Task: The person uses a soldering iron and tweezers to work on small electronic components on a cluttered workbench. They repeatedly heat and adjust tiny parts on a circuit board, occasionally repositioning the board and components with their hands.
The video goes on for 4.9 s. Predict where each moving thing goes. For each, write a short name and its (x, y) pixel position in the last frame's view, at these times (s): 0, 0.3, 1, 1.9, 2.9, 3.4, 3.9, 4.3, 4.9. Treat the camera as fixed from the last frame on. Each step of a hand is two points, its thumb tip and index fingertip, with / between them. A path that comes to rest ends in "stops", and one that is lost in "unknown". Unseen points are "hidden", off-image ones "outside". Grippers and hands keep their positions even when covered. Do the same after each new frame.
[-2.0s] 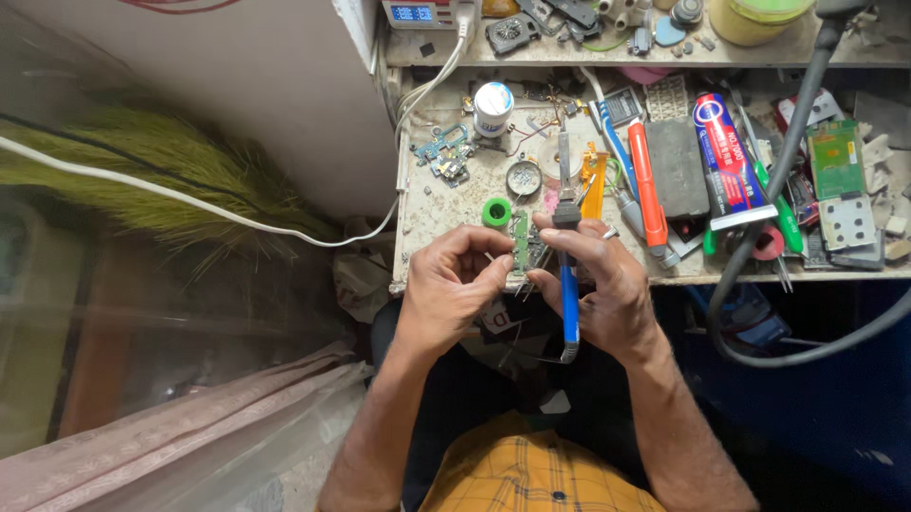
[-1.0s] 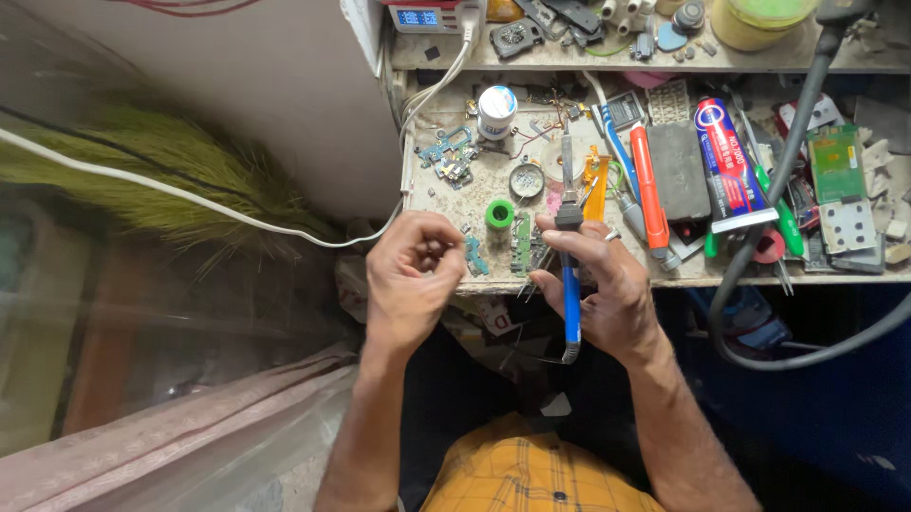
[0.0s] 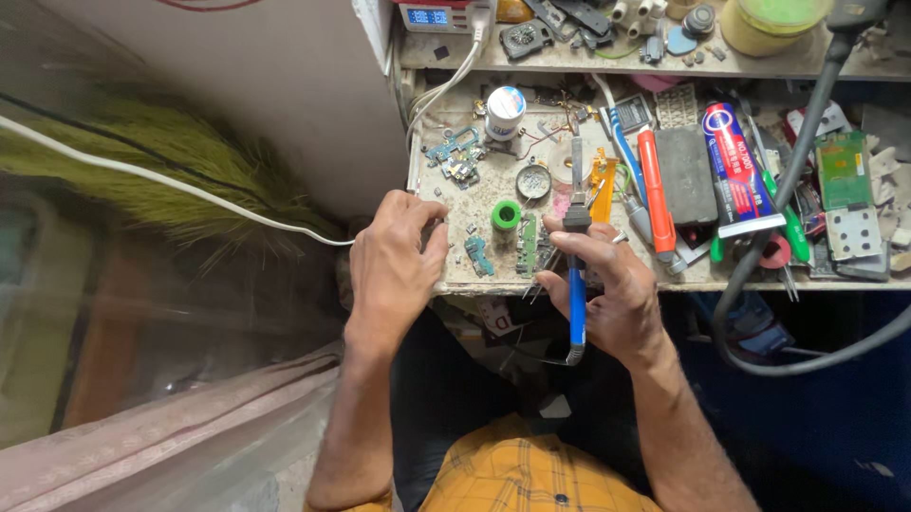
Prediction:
small dark circuit board: (461, 169) (461, 169) (461, 169) (461, 169) (462, 157) (458, 173) (459, 175) (478, 191) (507, 218)
left hand: (447, 227)/(441, 210) (437, 228)/(436, 208) (444, 260)/(437, 247) (439, 251)/(434, 238) (449, 172)/(444, 166) (459, 188)/(451, 175) (462, 193)/(455, 173) (471, 209)/(466, 195) (506, 305)/(507, 287)

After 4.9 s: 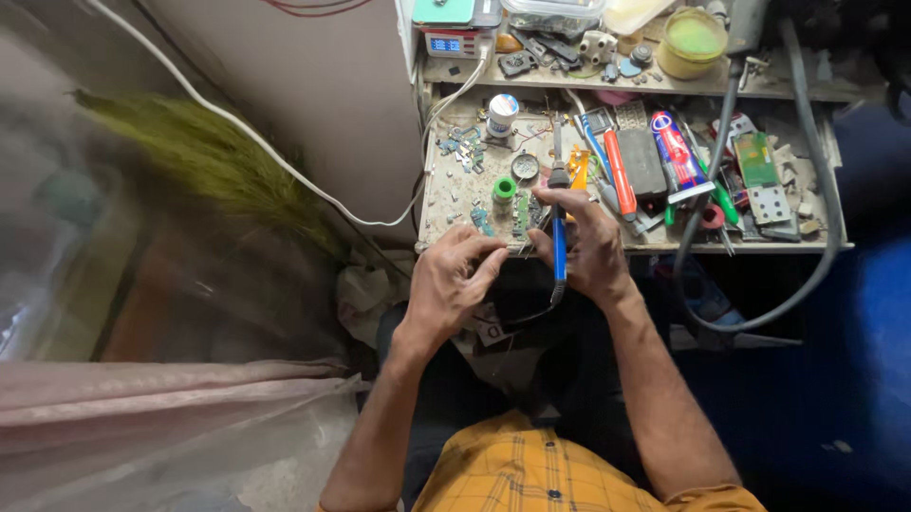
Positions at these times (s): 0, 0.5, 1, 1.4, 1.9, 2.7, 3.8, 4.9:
blue soldering iron: (558, 208) (555, 219) (563, 220) (564, 218) (562, 219) (572, 214) (610, 233) (610, 246)
metal tweezers: (535, 230) (535, 230) (535, 230) (535, 230) (535, 230) (535, 230) (535, 230) (447, 204)
green plastic spool: (504, 188) (504, 188) (504, 188) (504, 188) (504, 188) (504, 188) (493, 173) (486, 178)
small dark circuit board: (501, 190) (522, 205) (527, 223) (523, 228) (519, 234) (495, 232) stops
left hand: (504, 254)/(503, 242) (522, 216)/(521, 216) (517, 220)/(517, 227) (515, 232)/(512, 204) (513, 243)/(506, 221) (502, 238)/(483, 233) (493, 177)/(486, 138) (474, 215)/(458, 184)
right hand: (531, 233)/(544, 189) (532, 246)/(537, 205) (531, 236)/(550, 207) (535, 231)/(550, 208) (536, 229)/(549, 208) (544, 221)/(559, 204) (602, 230)/(607, 203) (574, 244)/(581, 221)

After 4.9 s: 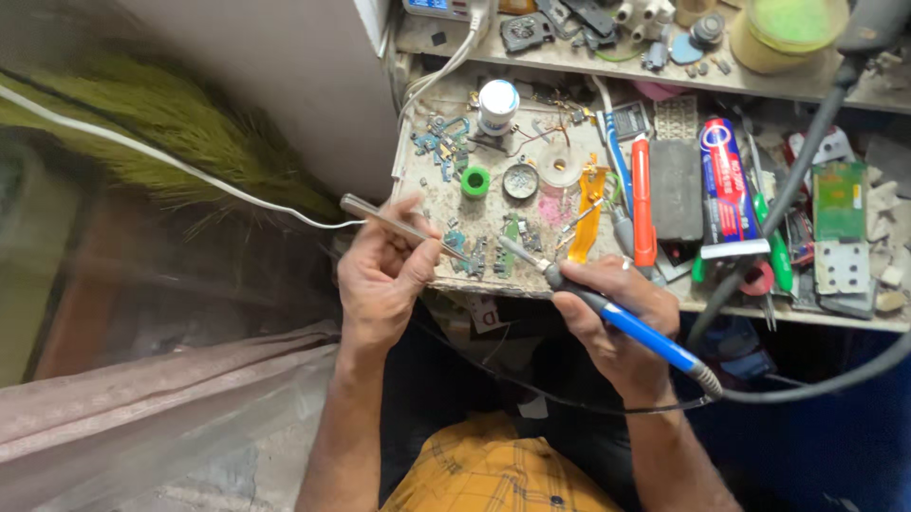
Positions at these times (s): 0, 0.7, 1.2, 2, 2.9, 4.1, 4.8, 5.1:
blue soldering iron: (601, 306) (588, 283) stops
metal tweezers: (403, 228) (419, 257) (418, 261) (419, 259) (420, 256) (424, 249) stops
left hand: (435, 245)/(419, 203) (449, 251)/(437, 239) (449, 252)/(436, 240) (450, 253)/(438, 243) (451, 252)/(439, 242) stops
right hand: (556, 297)/(571, 266) (547, 273)/(550, 256) (544, 276)/(549, 257) (543, 273)/(550, 254) (539, 274)/(546, 255) (546, 268)/(550, 250) stops

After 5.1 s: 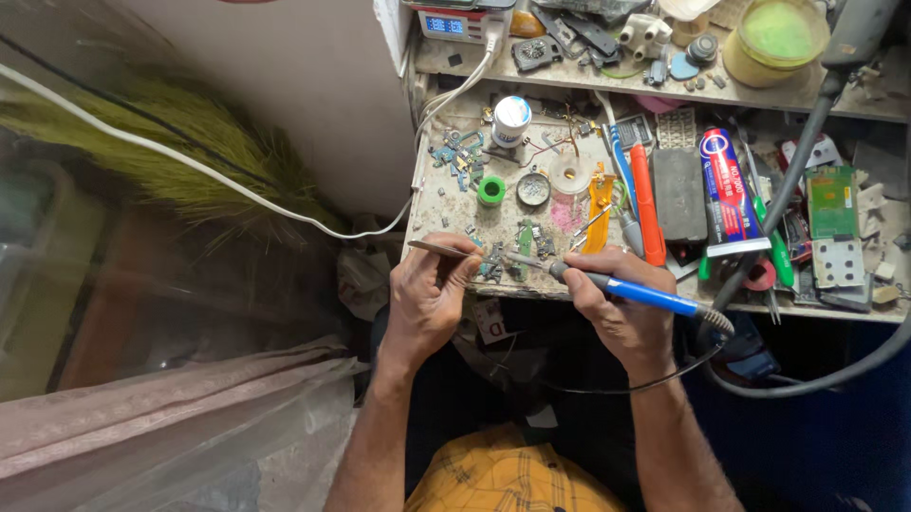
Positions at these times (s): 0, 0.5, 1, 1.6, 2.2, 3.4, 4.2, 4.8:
blue soldering iron: (606, 284) (606, 286) (607, 285) (606, 282) (607, 285) (605, 304) (594, 301) (592, 296)
metal tweezers: (447, 252) (447, 250) (447, 249) (447, 249) (448, 250) (434, 288) (449, 290) (443, 287)
left hand: (478, 258)/(471, 248) (477, 257)/(470, 249) (477, 256)/(470, 248) (478, 258)/(471, 248) (478, 259)/(469, 248) (466, 281)/(453, 267) (475, 283)/(453, 275) (478, 275)/(456, 266)
right hand: (570, 274)/(570, 260) (567, 275)/(569, 262) (568, 274)/(569, 261) (569, 273)/(569, 260) (569, 273)/(571, 262) (563, 291)/(571, 271) (560, 305)/(572, 275) (565, 289)/(573, 271)

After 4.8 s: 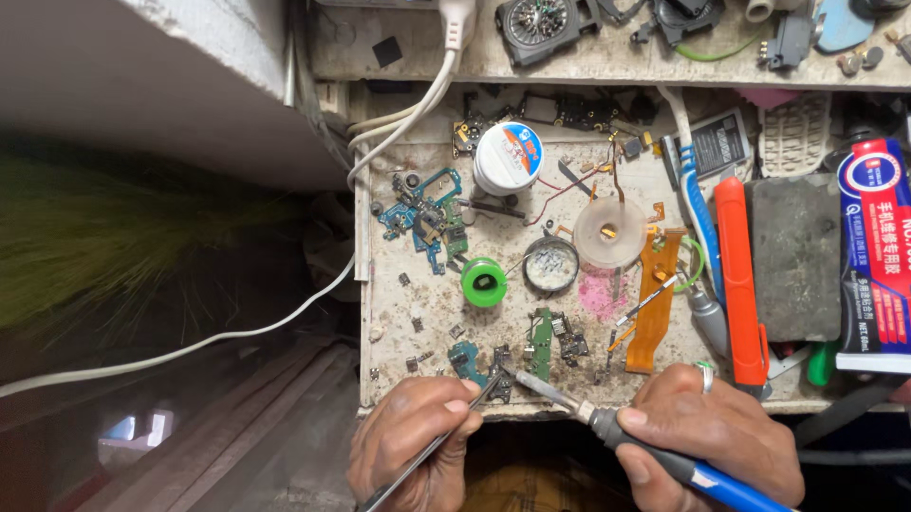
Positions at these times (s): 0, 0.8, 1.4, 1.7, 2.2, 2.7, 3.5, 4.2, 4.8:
blue soldering iron: (672, 462) (679, 462) (689, 453) (685, 443) (683, 423) (680, 424) stops
metal tweezers: (433, 445) (430, 444) (438, 420) (431, 406) stops
left hand: (486, 409)/(451, 400) (486, 406)/(454, 398) (486, 399)/(458, 390) (481, 391)/(459, 385) stops
right hand: (624, 430)/(638, 404) (627, 437)/(639, 406) (616, 418)/(636, 396) (619, 414)/(632, 394) (622, 395)/(627, 373) (620, 399)/(626, 378) stops

